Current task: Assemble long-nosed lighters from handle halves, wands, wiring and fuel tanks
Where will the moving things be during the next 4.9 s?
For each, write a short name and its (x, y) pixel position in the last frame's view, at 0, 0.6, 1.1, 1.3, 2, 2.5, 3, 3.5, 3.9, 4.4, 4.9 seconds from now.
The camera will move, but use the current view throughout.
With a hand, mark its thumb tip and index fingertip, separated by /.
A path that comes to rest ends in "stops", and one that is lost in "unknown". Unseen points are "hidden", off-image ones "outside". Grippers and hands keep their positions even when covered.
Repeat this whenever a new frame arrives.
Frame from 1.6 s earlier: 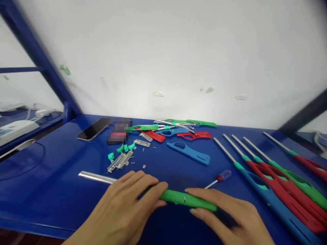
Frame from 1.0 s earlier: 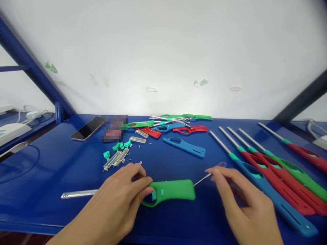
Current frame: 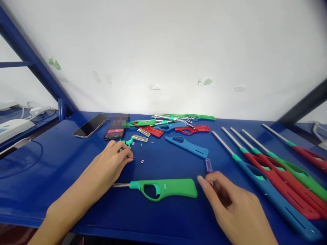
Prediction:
green long-nosed lighter: (152, 187) (158, 188) (156, 196) (154, 199) (153, 195) (153, 195) (152, 197) (153, 197) (153, 198) (154, 198) (145, 196)
purple-handled screwdriver: (211, 176) (209, 171) (209, 171) (209, 171) (205, 171) (199, 171) (204, 172) (239, 214) (242, 201) (243, 204) (243, 185)
tiny screw: hidden hidden hidden hidden hidden hidden hidden hidden (191, 199) (190, 199) (195, 185)
left hand: (131, 156)/(131, 161) (133, 161)/(135, 161) (147, 179)/(161, 173) (156, 188)/(173, 188) (158, 196)/(171, 196) (168, 189)/(177, 189) (182, 202)/(192, 209) (171, 200)/(191, 201) (170, 196)/(192, 198) (172, 196)/(190, 197) (189, 183)/(203, 172)
right hand: (199, 180)/(205, 191) (201, 192)/(184, 184) (195, 203)/(179, 202) (204, 183)/(196, 173) (208, 177)/(202, 173) (205, 180)/(194, 171) (208, 184)/(194, 181) (218, 199)/(221, 205) (220, 193)/(227, 196) (219, 194)/(227, 199) (219, 183)/(270, 172)

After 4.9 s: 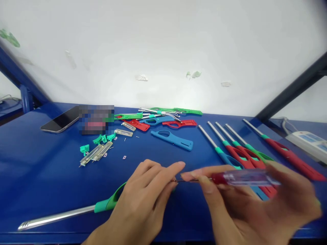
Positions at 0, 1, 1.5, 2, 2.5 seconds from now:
purple-handled screwdriver: (221, 178) (199, 165) (200, 167) (201, 164) (201, 163)
left hand: (170, 178)/(184, 167) (170, 178)/(181, 173) (171, 177)/(179, 174) (171, 178)/(183, 172) (169, 178)/(184, 172)
right hand: (199, 177)/(246, 164) (189, 174)/(204, 142) (190, 173)/(202, 141) (194, 172)/(203, 139) (195, 169)/(206, 132)

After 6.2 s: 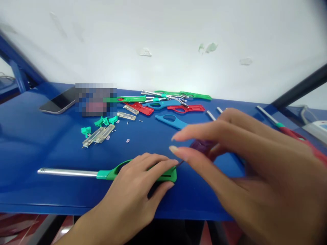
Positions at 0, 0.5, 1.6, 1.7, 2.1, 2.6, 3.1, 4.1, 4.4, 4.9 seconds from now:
purple-handled screwdriver: (197, 148) (198, 151) (184, 163) (186, 160) (189, 162) (192, 158) (180, 159) (188, 161) (191, 162) (192, 166)
right hand: (179, 144)/(174, 136) (185, 147)/(182, 147) (199, 148)/(163, 135) (201, 144)/(169, 142) (201, 161)/(173, 150) (183, 143)/(169, 147) (190, 146)/(167, 154) (191, 157)/(156, 178) (168, 162)/(176, 167) (170, 173)/(166, 173)

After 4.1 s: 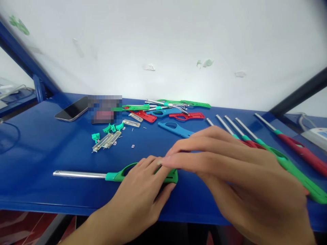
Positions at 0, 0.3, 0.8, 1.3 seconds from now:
purple-handled screwdriver: (189, 162) (191, 162) (192, 166) (185, 175)
right hand: (191, 158)/(163, 174) (172, 163)/(179, 167) (174, 171)/(171, 171) (168, 185)/(171, 184)

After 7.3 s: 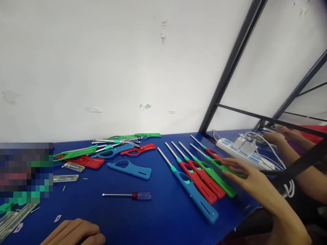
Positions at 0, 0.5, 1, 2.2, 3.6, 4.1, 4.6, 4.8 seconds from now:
green long-nosed lighter: (225, 167) (194, 170) stops
blue handle half: (130, 169) (130, 169) (134, 172) (110, 184) (112, 230) (113, 234) outside outside
metal wand with teal collar and wires: hidden hidden hidden hidden hidden (117, 140) (88, 191) (71, 229)
right hand: (223, 170)/(220, 161) (184, 161)/(180, 155) (146, 184)/(140, 172) (137, 192)/(128, 190) (124, 143)/(124, 137) (120, 143)/(122, 136) (102, 185)/(111, 185) (83, 222)/(85, 222)

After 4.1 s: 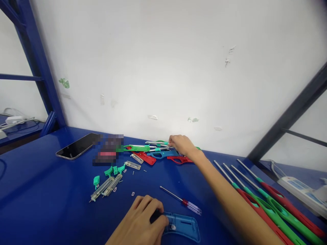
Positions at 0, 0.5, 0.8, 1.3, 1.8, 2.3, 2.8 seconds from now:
blue handle half: (172, 224) (174, 223) (174, 223) (170, 223) (162, 220) (170, 225) (174, 223)
metal wand with teal collar and wires: (165, 143) (165, 180) (158, 203) (143, 205) (140, 211) (138, 217) (139, 209)
left hand: (150, 219)/(164, 225) (148, 210)/(164, 200) (151, 203)/(160, 199) (131, 205)/(144, 203) unknown
right hand: (168, 146)/(168, 140) (177, 180)/(181, 182) (165, 202)/(165, 203) (167, 219)/(156, 209) (153, 235)/(151, 213) (168, 233)/(162, 230) (172, 232)/(165, 219)

